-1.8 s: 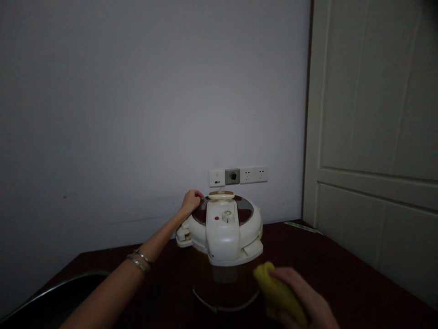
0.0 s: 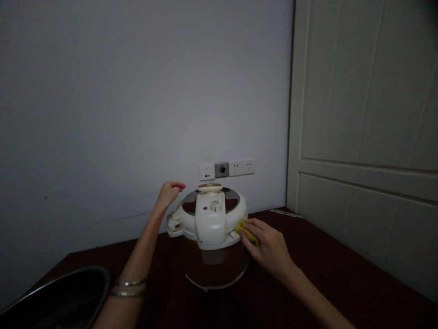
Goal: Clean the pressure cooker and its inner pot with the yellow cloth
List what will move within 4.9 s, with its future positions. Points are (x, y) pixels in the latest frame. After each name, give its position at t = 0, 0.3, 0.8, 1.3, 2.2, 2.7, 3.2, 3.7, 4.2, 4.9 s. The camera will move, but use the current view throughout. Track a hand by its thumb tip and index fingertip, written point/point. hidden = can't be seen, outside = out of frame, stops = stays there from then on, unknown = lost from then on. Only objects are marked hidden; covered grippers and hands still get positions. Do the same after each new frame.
yellow cloth: (246, 233) (251, 228) (246, 233) (244, 238) (233, 253) (239, 248) (243, 226) (241, 220) (233, 251) (152, 266)
left hand: (179, 191)/(187, 189) (191, 209)/(191, 212) (201, 218)/(194, 228) (189, 230)/(188, 241) (200, 248)/(201, 253) (207, 248)/(197, 251) (208, 247)/(198, 252) (208, 248)/(198, 252) (204, 264)/(204, 241) (142, 242)/(143, 239)
right hand: (244, 232)/(239, 228) (246, 230)/(242, 227) (244, 233)/(240, 228) (241, 239)/(238, 234) (230, 254)/(227, 250) (235, 250)/(232, 245) (238, 225)/(236, 212) (236, 219)/(232, 214) (226, 250)/(224, 233) (230, 266)/(231, 229)

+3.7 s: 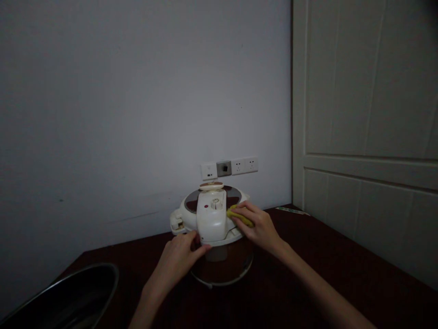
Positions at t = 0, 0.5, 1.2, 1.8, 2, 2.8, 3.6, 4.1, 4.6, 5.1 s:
yellow cloth: (240, 217) (231, 243) (158, 258) (175, 235) (189, 266) (192, 255) (190, 256) (193, 259) (201, 269) (203, 266)
left hand: (209, 245)/(200, 248) (204, 260)/(204, 238) (145, 238)/(146, 236) (185, 240)/(184, 234) (189, 252)/(189, 248) (187, 243)/(189, 231) (189, 243)/(192, 230) (188, 243)/(191, 229) (190, 240)/(193, 233) (193, 245)/(197, 237)
right hand: (237, 216)/(232, 211) (224, 246)/(222, 229) (228, 261)/(228, 225) (240, 230)/(239, 214) (242, 231)/(241, 216) (250, 215)/(252, 218) (249, 214)/(251, 220) (248, 214)/(251, 220) (224, 248)/(225, 249) (227, 294)/(224, 300)

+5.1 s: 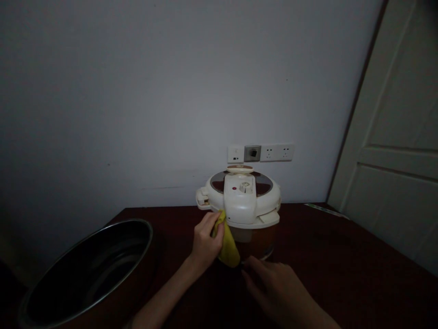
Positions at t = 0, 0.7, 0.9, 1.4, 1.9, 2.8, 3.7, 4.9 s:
yellow cloth: (227, 241) (240, 244) (235, 247) (268, 245) (281, 242) (299, 215) (288, 210) (300, 257)
left hand: (218, 220)/(223, 214) (235, 235)/(239, 226) (235, 231)/(236, 224) (233, 221)/(233, 223) (259, 235)/(261, 229) (262, 228)/(262, 223) (260, 228)/(263, 223) (264, 231)/(263, 218)
right hand: (249, 271)/(246, 276) (242, 253)/(241, 234) (236, 243)/(232, 226) (266, 234)/(258, 226) (280, 230)/(273, 224) (302, 212)/(297, 203) (286, 205)/(282, 202) (295, 247)/(292, 240)

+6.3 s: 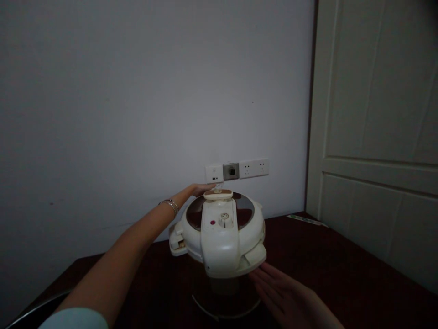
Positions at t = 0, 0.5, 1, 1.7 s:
left hand: (221, 187)/(220, 199) (220, 187)/(220, 200) (203, 188)/(199, 204) (174, 216)/(173, 242)

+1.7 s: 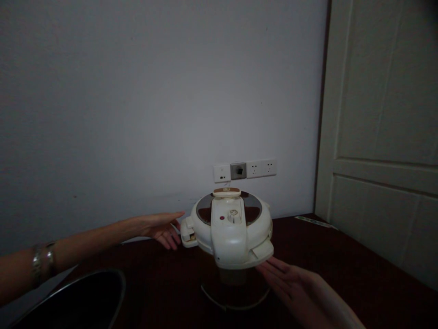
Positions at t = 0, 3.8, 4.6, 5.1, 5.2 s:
yellow cloth: hidden hidden (288, 297) (276, 304) (260, 311)
pressure cooker with white lid: (230, 247) (239, 274) stops
left hand: (185, 211)/(184, 235) outside/(286, 301) (249, 317)/(238, 328) (257, 314)/(246, 319) (257, 314)/(246, 320)

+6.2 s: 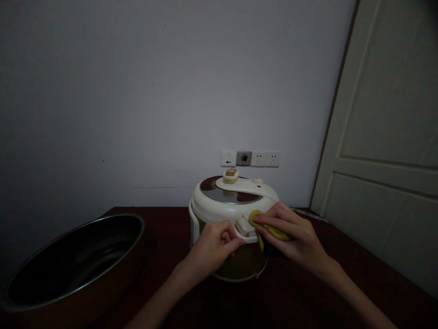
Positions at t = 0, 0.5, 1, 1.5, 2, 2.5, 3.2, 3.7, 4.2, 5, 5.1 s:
yellow cloth: (267, 228) (269, 234) (256, 231) (276, 225) (280, 222) (285, 226) (287, 231) (283, 227) (273, 205) (280, 209) (290, 204)
left hand: (246, 241)/(236, 246) (245, 241)/(237, 246) (245, 240)/(237, 246) (241, 232)/(238, 225) (244, 233)/(240, 222) stops
right hand: (262, 230)/(253, 221) (268, 235)/(256, 226) (249, 235)/(240, 230) (271, 229)/(269, 212) (271, 221)/(267, 218) (273, 223)/(267, 220) (274, 225)/(267, 224) (276, 226)/(267, 224) (269, 201)/(265, 200) (273, 205)/(267, 206) (279, 202)/(274, 201)

